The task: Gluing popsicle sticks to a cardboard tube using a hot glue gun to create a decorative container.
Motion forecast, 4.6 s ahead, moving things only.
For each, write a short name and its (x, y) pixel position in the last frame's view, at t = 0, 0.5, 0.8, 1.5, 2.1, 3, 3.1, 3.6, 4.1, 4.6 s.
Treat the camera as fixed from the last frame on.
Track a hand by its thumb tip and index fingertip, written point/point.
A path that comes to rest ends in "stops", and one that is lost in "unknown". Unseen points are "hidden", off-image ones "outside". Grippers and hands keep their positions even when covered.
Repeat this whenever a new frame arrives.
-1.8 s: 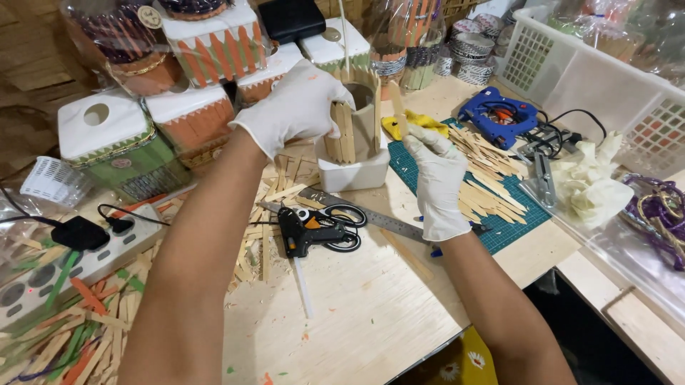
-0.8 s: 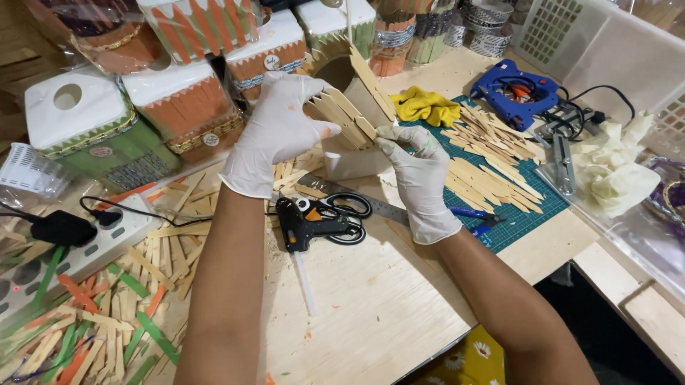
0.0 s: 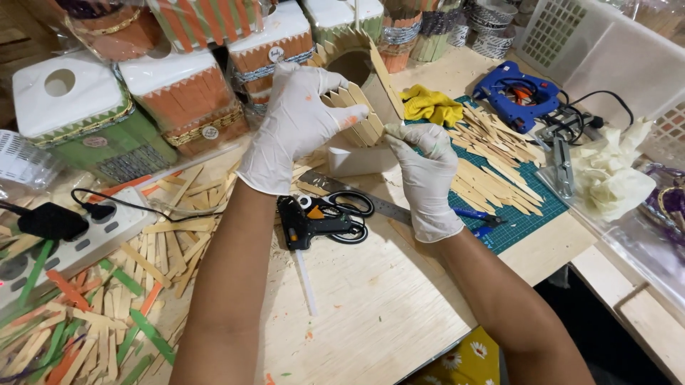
cardboard tube covered with popsicle sticks: (360, 90) (360, 89) (358, 92) (358, 91) (357, 92) (360, 91) (361, 92) (350, 83) (376, 92) (370, 88)
left hand: (366, 111)/(346, 80) (364, 107)/(345, 79) (356, 104)/(341, 75) (357, 108)/(346, 82) (361, 111)/(352, 88) (372, 121)/(361, 98) (371, 125)/(360, 99) (365, 116)/(356, 83) (377, 126)/(373, 87) (324, 146)/(309, 38)
right hand: (386, 136)/(393, 126) (393, 136)/(400, 125) (389, 144)/(406, 137) (386, 143)/(402, 145) (382, 147)/(400, 146) (374, 139)/(404, 147) (374, 138)/(403, 147) (387, 138)/(415, 142) (457, 97)/(460, 109) (475, 173)/(471, 170)

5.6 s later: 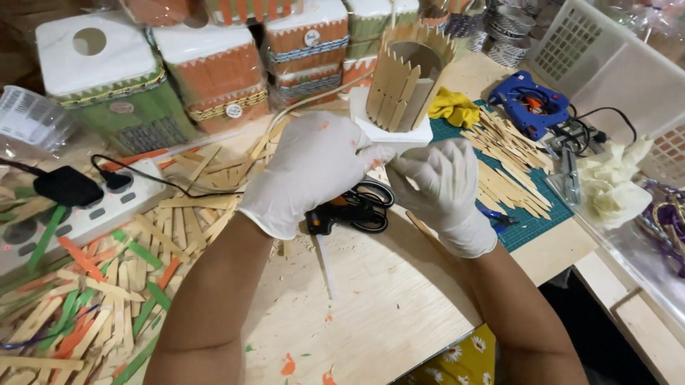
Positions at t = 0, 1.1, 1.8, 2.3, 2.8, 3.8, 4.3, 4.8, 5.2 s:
black hot glue gun: (332, 214) (344, 173) (384, 148) (388, 145) (390, 143) (380, 150) (335, 200) stops
pointed wooden popsicle stick: hidden (293, 91) (334, 117) (339, 121) (341, 121) (332, 124) (336, 118) (380, 157) (445, 105)
left hand: (385, 148)/(362, 171) (245, 113)/(257, 121) (288, 134)/(296, 137) (286, 142)/(296, 142) (294, 144)/(301, 143) (296, 144)/(302, 143) (286, 130)/(297, 134) (342, 168)/(340, 181) (376, 162)/(378, 139)
right hand: (394, 165)/(393, 163) (371, 180)/(350, 169) (364, 169)/(368, 181) (370, 162)/(376, 165) (372, 163)/(376, 172) (372, 171)/(382, 160) (345, 220)/(341, 161) (407, 149)/(413, 148) (450, 123)/(458, 122)

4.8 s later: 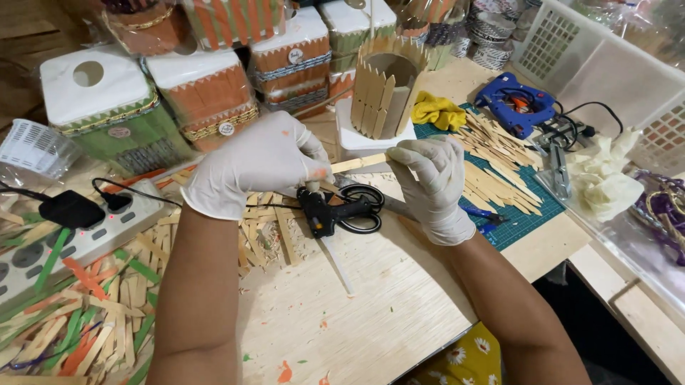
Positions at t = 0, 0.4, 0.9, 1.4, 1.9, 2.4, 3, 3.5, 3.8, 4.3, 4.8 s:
pointed wooden popsicle stick: (359, 163) (421, 110) (404, 111) (395, 108) (400, 106) (398, 105) (395, 108) stops
left hand: (321, 174)/(321, 187) (357, 167)/(359, 146) (363, 110)/(396, 76) (373, 114)/(387, 73) (400, 84)/(372, 92) (396, 87)/(394, 83) (414, 93)/(383, 81) (412, 87)/(387, 84) (412, 83)/(372, 85) (411, 84)/(377, 89) (417, 79)/(378, 87)
right hand: (386, 154)/(391, 152) (427, 126)/(435, 125) (398, 140)/(404, 135) (395, 138)/(400, 130) (395, 138)/(402, 128) (393, 137)/(400, 127) stops

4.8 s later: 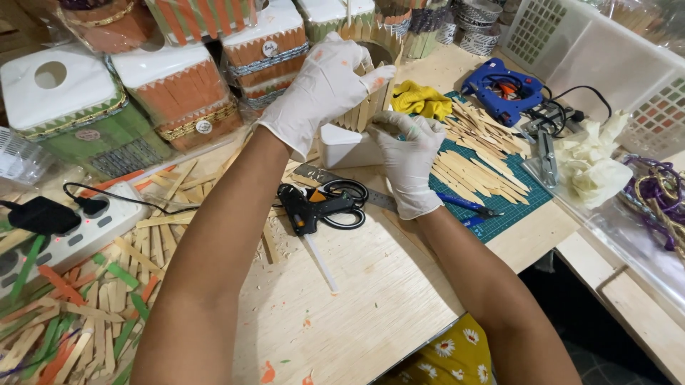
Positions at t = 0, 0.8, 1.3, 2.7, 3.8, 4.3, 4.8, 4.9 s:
left hand: (392, 68)/(353, 78) (386, 64)/(352, 80) (386, 64)/(362, 81) (386, 68)/(362, 81) (375, 93)/(362, 69) (377, 95)/(361, 69) (361, 115)/(318, 21) (330, 137)/(299, 69)
right hand: (370, 125)/(375, 119) (371, 123)/(376, 120) (378, 123)/(381, 119) (372, 123)/(378, 120) (373, 108)/(383, 131) (370, 118)/(384, 133) (488, 84)/(477, 96) (506, 105)/(500, 122)

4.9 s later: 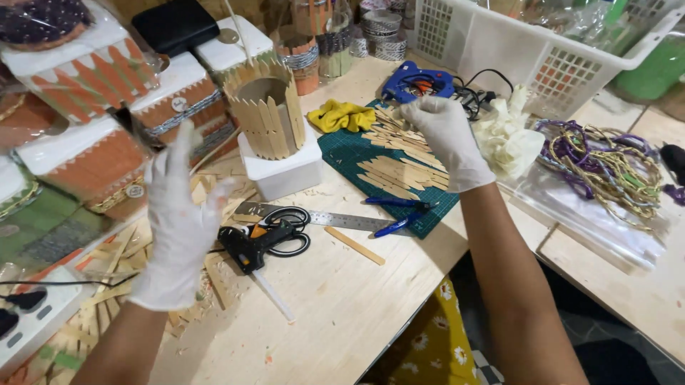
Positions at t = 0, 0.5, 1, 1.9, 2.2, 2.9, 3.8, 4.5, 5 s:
pointed wooden popsicle stick: hidden (405, 166) (419, 184) (400, 176) (405, 160) hidden hidden hidden hidden
pointed wooden popsicle stick: hidden hidden hidden hidden hidden hidden hidden (402, 171) (417, 165)
left hand: (236, 176)/(183, 124) (273, 271)/(258, 232) (260, 262)/(250, 226) (257, 260)/(250, 224) (257, 260)/(250, 225) (255, 259)/(250, 225) (256, 263)/(252, 225) (257, 260)/(253, 221) (264, 264)/(258, 223)
right hand: (399, 107)/(399, 123) (414, 177)/(418, 174) (444, 173)/(439, 165) (429, 179)/(419, 172) (430, 172)/(428, 164) (438, 171)/(435, 162) (431, 174)/(431, 172) (417, 179)/(420, 171) (442, 164)/(449, 165)

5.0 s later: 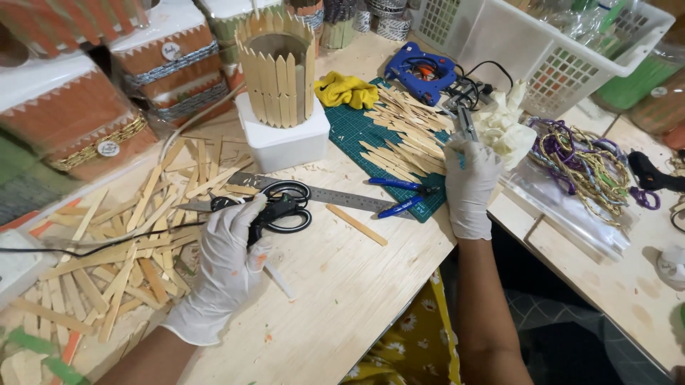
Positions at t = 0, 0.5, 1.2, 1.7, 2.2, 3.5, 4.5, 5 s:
black hot glue gun: (254, 217) (239, 226) (238, 219) (245, 203) (283, 185) (287, 184) (289, 183) (276, 194)
pointed wooden popsicle stick: (422, 148) (268, 193) (212, 172) (199, 167) (213, 174) (229, 180) stops
left hand: (269, 239)/(263, 195) (220, 218)/(217, 213) (189, 207)/(186, 218) (178, 209)/(180, 219) (192, 208)/(189, 221) (206, 211)/(200, 226) stops
right hand: (446, 149)/(455, 150) (297, 193)/(305, 185) (271, 234)/(241, 194) (270, 216)/(236, 185) (278, 208)/(280, 195) (294, 202)/(300, 210) (295, 207)/(298, 194) (276, 207)/(280, 193)

